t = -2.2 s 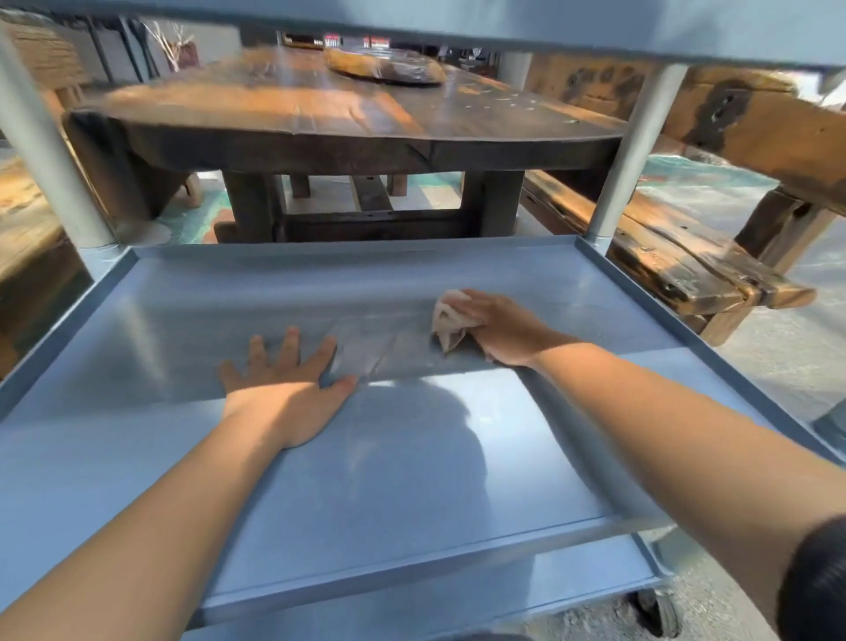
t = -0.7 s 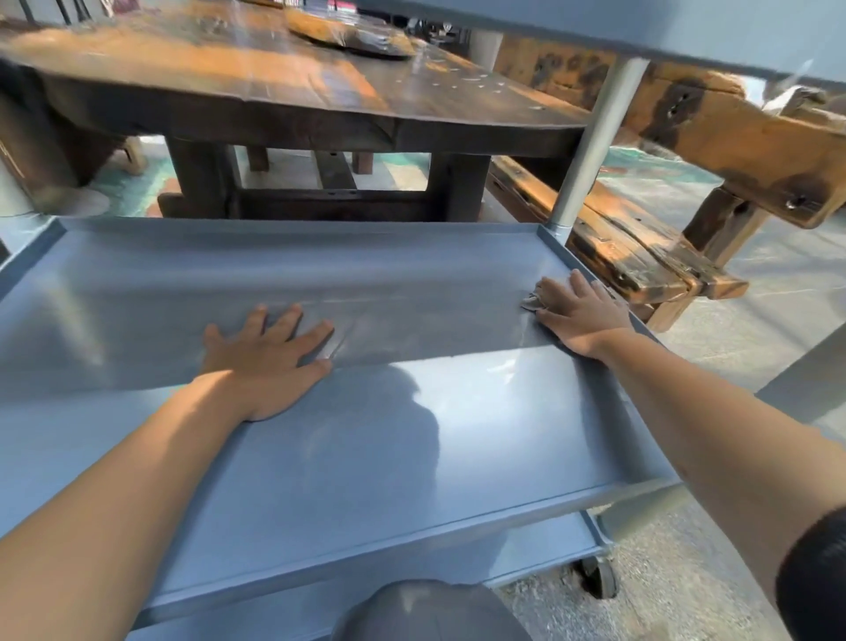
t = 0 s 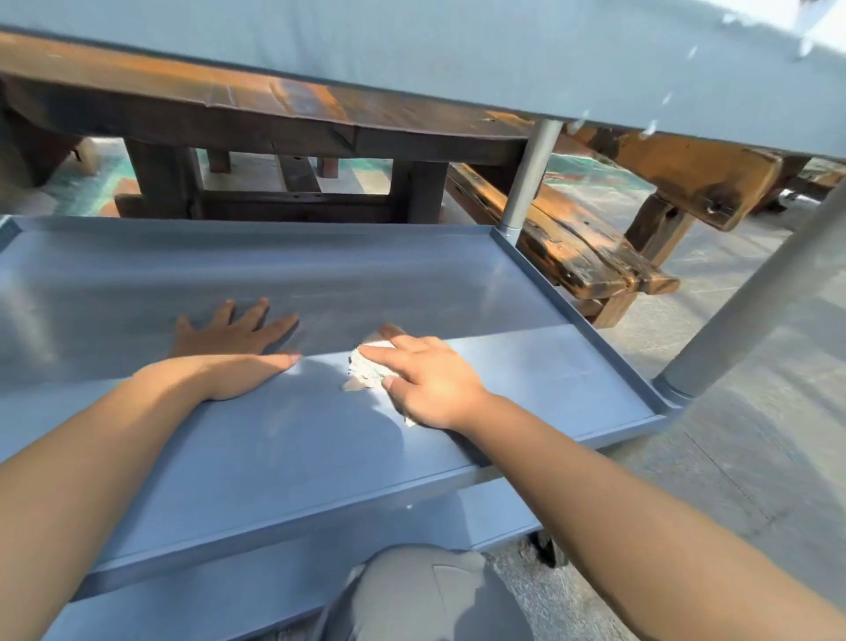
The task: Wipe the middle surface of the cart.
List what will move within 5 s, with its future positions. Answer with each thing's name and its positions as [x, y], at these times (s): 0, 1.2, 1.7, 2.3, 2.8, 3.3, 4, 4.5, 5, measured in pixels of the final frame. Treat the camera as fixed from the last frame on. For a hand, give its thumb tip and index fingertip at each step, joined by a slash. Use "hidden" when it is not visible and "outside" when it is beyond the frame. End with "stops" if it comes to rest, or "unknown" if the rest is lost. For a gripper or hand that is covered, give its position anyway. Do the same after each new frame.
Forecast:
white towel: [375, 370] [225, 333] [381, 307] [353, 307] [204, 442] [478, 329] [267, 415] [233, 409] [301, 347]
left hand: [297, 350]/[298, 310] [197, 306]/[165, 277] [187, 330]/[197, 329] [87, 462]/[90, 385] [74, 438]/[93, 386] [80, 448]/[92, 385] [141, 469]/[146, 392] [127, 448]/[129, 389] [45, 515]/[51, 423]
right hand: [384, 376]/[362, 347] [190, 329]/[178, 302] [378, 299]/[367, 290] [334, 309]/[338, 282] [197, 449]/[157, 420] [462, 330]/[464, 302] [263, 466]/[254, 380] [256, 398]/[228, 386] [290, 357]/[297, 326]

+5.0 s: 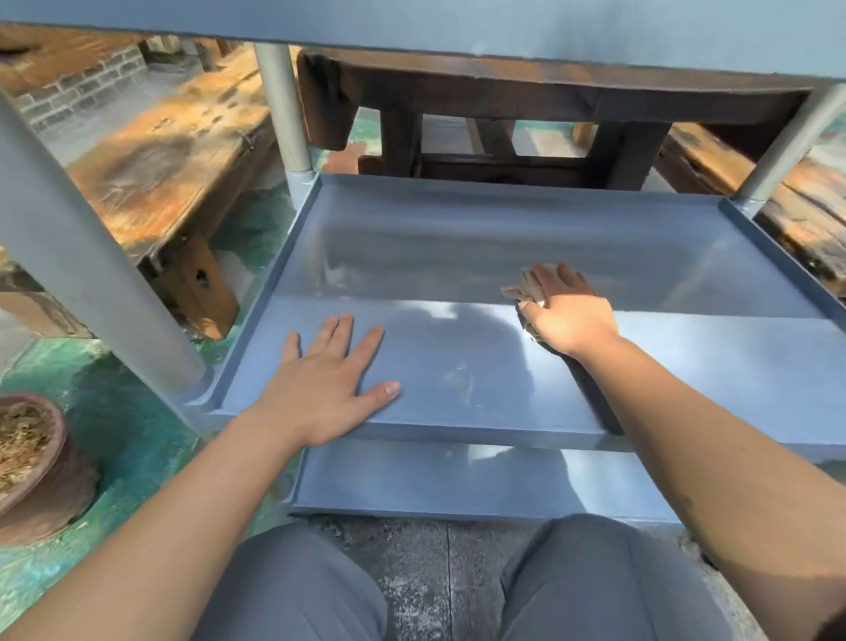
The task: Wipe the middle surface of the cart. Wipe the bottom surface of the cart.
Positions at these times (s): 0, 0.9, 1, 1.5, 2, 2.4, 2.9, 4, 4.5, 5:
white towel: [531, 299] [440, 397] [447, 413] [439, 447] [398, 498] [372, 466] [351, 437] [433, 375] [439, 387] [402, 453]
left hand: [396, 380]/[378, 324] [368, 379]/[379, 331] [367, 379]/[379, 332] [381, 405]/[371, 376] [404, 503]/[396, 482] [355, 468]/[350, 447] [349, 476]/[334, 447] [387, 457]/[365, 430] [389, 455]/[366, 427] [378, 452]/[365, 426]
right hand: [525, 306]/[527, 280] [463, 405]/[411, 373] [468, 419]/[413, 388] [476, 460]/[428, 433] [416, 517]/[393, 470] [364, 483]/[357, 439] [348, 433]/[338, 410] [436, 377]/[438, 372] [425, 392]/[436, 380] [396, 483]/[395, 437]

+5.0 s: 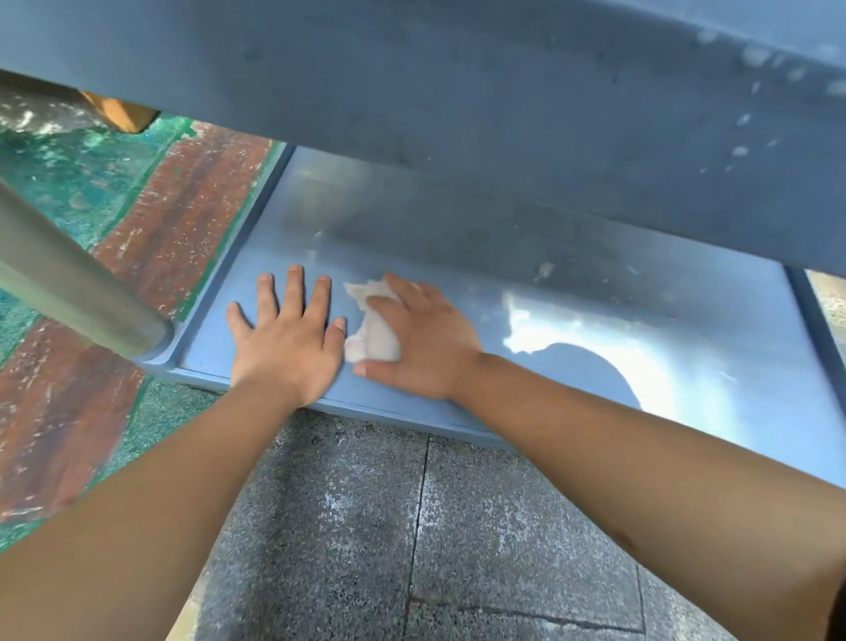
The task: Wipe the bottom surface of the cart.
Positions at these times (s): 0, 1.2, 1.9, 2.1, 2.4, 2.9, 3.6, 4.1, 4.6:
white towel: [375, 325] [593, 225] [503, 171] [493, 169] [490, 168] [440, 170] [380, 294] [534, 196] [660, 237]
left hand: [336, 316]/[323, 274] [359, 319]/[325, 272] [368, 325]/[333, 270] [380, 337]/[356, 275] [388, 338]/[373, 275] [399, 328]/[387, 269] [403, 330]/[358, 249] [403, 316]/[359, 247] [406, 320]/[373, 259]
right hand: [359, 368]/[369, 299] [596, 218]/[623, 224] [497, 196]/[507, 169] [493, 197]/[497, 159] [458, 197]/[477, 155] [414, 203]/[418, 164] [388, 317]/[358, 262] [540, 218]/[540, 180] [635, 247]/[666, 220]

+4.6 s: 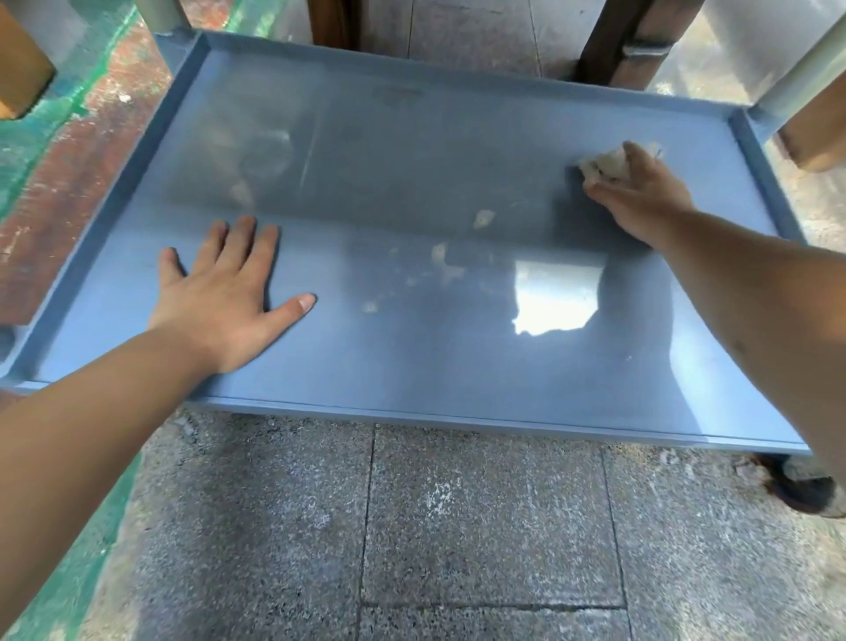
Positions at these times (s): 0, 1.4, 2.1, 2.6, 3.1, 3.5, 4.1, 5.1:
white towel: [613, 167] [635, 200] [439, 219] [380, 278] [655, 248] [533, 256] [523, 244] [307, 191]
left hand: [310, 293]/[272, 227] [368, 238]/[357, 198] [364, 227]/[362, 193] [359, 225]/[360, 193] [328, 290]/[329, 245] [325, 289]/[329, 244] [326, 292]/[324, 241] [267, 364]/[231, 274]
right hand: [584, 181]/[620, 147] [615, 211]/[646, 195] [424, 237]/[430, 194] [396, 303]/[375, 261] [640, 265]/[667, 236] [513, 275]/[541, 231] [507, 257]/[533, 221] [292, 222]/[303, 183]

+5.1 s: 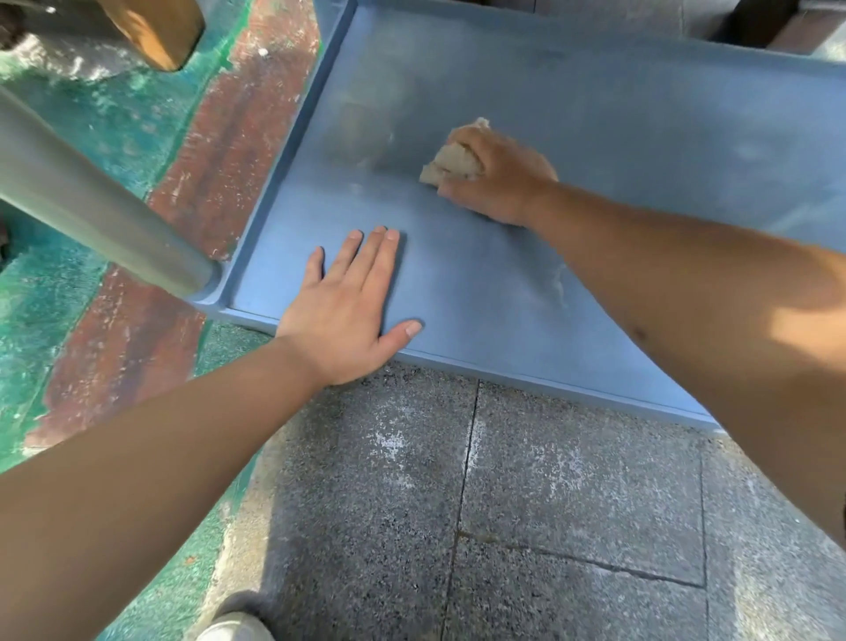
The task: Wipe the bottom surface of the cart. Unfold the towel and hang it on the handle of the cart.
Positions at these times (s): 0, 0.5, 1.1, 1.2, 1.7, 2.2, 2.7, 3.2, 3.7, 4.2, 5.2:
white towel: [455, 159] [483, 245] [566, 253] [537, 270] [402, 288] [283, 275] [296, 293] [367, 317] [332, 351] hidden hidden
left hand: [416, 318]/[389, 234] [419, 323]/[394, 241] [422, 324]/[403, 249] [416, 315]/[400, 249] [277, 229]/[308, 223] [274, 273]/[270, 239] [286, 306]/[241, 255] [333, 313]/[313, 272] [298, 372]/[292, 265] unknown
right hand: [440, 189]/[447, 150] [481, 278]/[472, 220] [556, 281]/[563, 240] [528, 299]/[536, 254] [384, 324]/[406, 264] [270, 297]/[304, 235] [302, 307]/[312, 285] [380, 235]/[387, 217] [373, 380]/[338, 299] unknown

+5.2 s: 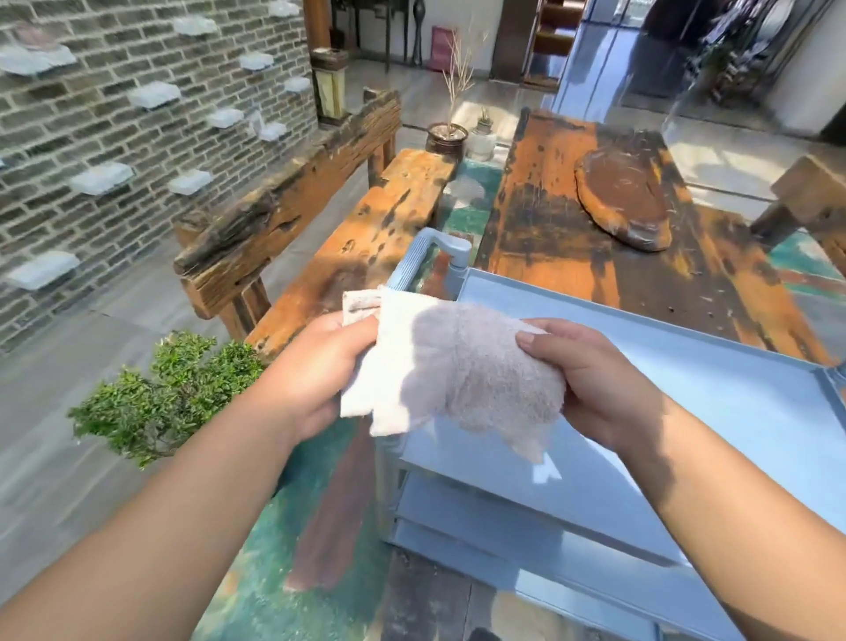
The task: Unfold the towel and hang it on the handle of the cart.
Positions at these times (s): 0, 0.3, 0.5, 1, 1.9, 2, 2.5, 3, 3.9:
white towel: [449, 367] [434, 313] [440, 284] [451, 274] [397, 236] [392, 241] [406, 299] [400, 291] [390, 287]
left hand: [398, 331]/[413, 330] [434, 273]/[442, 285] [447, 268]/[450, 268] [383, 254]/[410, 237] [302, 196]/[300, 186] [304, 180]/[306, 172] [353, 240]/[366, 242] [361, 329]/[363, 326] [347, 339]/[358, 339]
right hand: [514, 339]/[500, 338] [451, 362]/[471, 304] [455, 312]/[457, 281] [507, 233]/[490, 241] [514, 174]/[498, 182] [510, 192]/[494, 197] [489, 279]/[478, 287] [419, 253]/[420, 268] [442, 260]/[441, 271]

